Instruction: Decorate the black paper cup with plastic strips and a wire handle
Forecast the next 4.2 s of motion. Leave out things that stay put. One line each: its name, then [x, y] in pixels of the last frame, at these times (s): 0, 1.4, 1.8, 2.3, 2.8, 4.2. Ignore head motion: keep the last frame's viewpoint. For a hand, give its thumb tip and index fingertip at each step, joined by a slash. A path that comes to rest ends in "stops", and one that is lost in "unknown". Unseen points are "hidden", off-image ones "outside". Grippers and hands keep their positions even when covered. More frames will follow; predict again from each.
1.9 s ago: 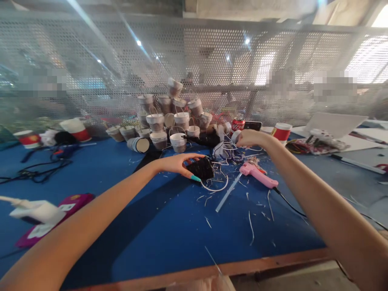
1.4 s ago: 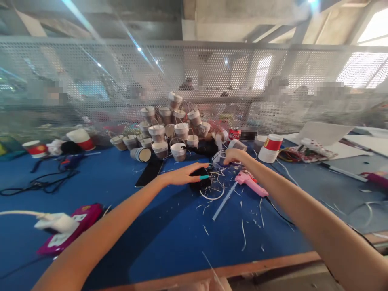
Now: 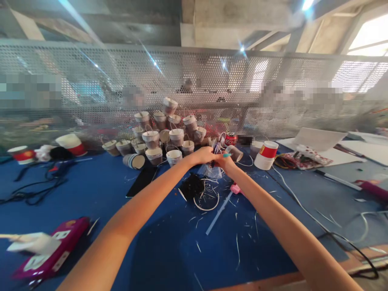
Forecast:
blue-handled scissors: [218, 151] [196, 125] [190, 116] [193, 115] [187, 114] [222, 166]
translucent plastic mesh sheet: [213, 169] [214, 165] [213, 166] [215, 165] [215, 164] [212, 160]
left hand: [223, 155]/[215, 157] [185, 131]/[183, 127] [180, 127]/[177, 122] [181, 127]/[175, 116] [179, 125]/[175, 116] [185, 160]/[188, 162]
right hand: [210, 157]/[210, 155] [223, 152]/[222, 155] [206, 150]/[206, 147] [213, 146]/[211, 154] [206, 142]/[209, 139] [221, 154]/[213, 168]

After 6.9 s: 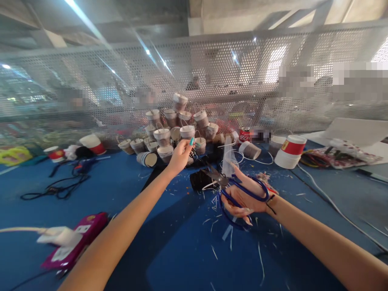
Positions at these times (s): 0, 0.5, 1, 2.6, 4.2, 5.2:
black paper cup: [201, 180] [200, 180] [199, 180] [194, 159] [161, 131] [193, 175]
blue-handled scissors: [229, 188] [226, 187] [224, 188] [222, 160] [230, 173] [230, 173]
looped white wire: [219, 192] [219, 192] [219, 192] [219, 192] [208, 170] [210, 180]
left hand: [193, 143]/[195, 145] [195, 142]/[197, 144] [194, 141]/[197, 145] [193, 170]/[194, 155] [158, 127]/[163, 127] [166, 174]/[161, 165]
right hand: [234, 167]/[229, 205] [228, 170]/[225, 200] [228, 170]/[228, 204] [220, 155]/[221, 159] [204, 155]/[205, 158] unknown

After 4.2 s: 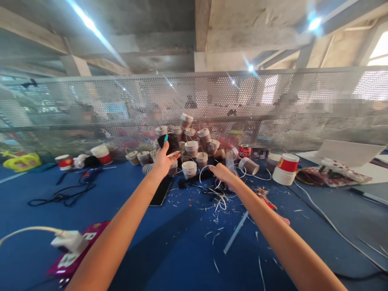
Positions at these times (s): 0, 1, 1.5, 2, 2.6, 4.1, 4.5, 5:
black paper cup: [170, 145] [197, 187] stops
black smartphone: [161, 192] [161, 192] [155, 198] [140, 181] [157, 191] [163, 189] stops
looped white wire: [212, 183] [213, 190] [214, 193] stops
left hand: [169, 141]/[173, 142] [171, 186]/[167, 176] [167, 187]/[165, 187] [142, 164]/[148, 172] [148, 173]/[166, 173] [169, 193]/[162, 171] [169, 192]/[162, 171] [154, 175]/[168, 174]
right hand: [207, 168]/[208, 172] [201, 243]/[166, 243] unknown

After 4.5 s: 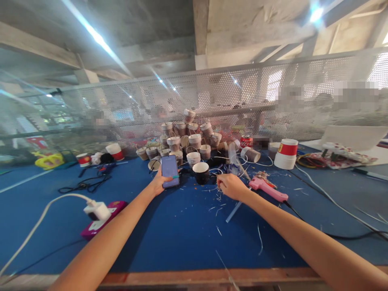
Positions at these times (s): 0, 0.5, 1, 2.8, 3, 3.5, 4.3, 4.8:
left hand: [175, 177]/[168, 161] [161, 163]/[174, 164] [160, 164]/[173, 163] [155, 163]/[158, 171] [156, 164]/[156, 163] [194, 180]/[197, 167] [211, 135]/[208, 137] [208, 134]/[203, 140]
right hand: [223, 184]/[219, 188] [223, 184]/[219, 188] [224, 185]/[219, 189] [217, 179]/[215, 174] [224, 173]/[216, 170] [221, 184]/[210, 173] [219, 123]/[220, 122] [207, 127]/[211, 128]

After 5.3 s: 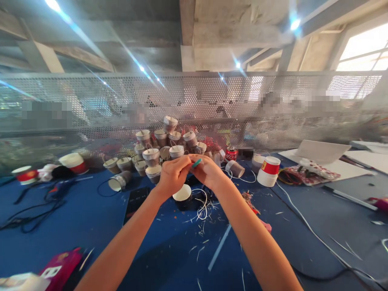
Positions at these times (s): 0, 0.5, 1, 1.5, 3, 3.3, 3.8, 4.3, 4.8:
left hand: [190, 163]/[189, 171] [185, 158]/[183, 163] [176, 153]/[177, 154] [204, 175]/[205, 160] [189, 163]/[185, 172] [201, 176]/[210, 162] [202, 179]/[207, 172] [202, 182]/[203, 185] [207, 178]/[196, 183]
right hand: [186, 156]/[191, 158] [187, 157]/[189, 158] [203, 151]/[206, 151] [212, 147]/[207, 148] [229, 160]/[235, 174] [223, 171]/[230, 179] [222, 171]/[229, 181] [227, 172]/[235, 179] [220, 175]/[228, 179]

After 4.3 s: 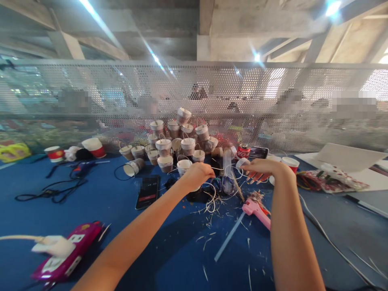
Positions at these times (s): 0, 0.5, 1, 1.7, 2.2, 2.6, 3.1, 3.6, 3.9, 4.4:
translucent plastic mesh sheet: [228, 169] [228, 169] [228, 169] [228, 169] [228, 169] [228, 169] [228, 168] [227, 145] [227, 128] [214, 148]
left hand: [212, 175]/[212, 179] [218, 172]/[206, 176] [206, 170]/[223, 158] [211, 166]/[211, 165] [217, 171]/[202, 170] [210, 162]/[200, 166] [196, 163]/[202, 155] [195, 164]/[198, 162] [197, 154]/[197, 144] [207, 156]/[207, 150]
right hand: [238, 168]/[246, 176] [231, 170]/[239, 175] [241, 167]/[246, 174] [216, 173]/[216, 168] [207, 169]/[212, 174] [206, 161]/[208, 167] [229, 154]/[232, 156] unknown

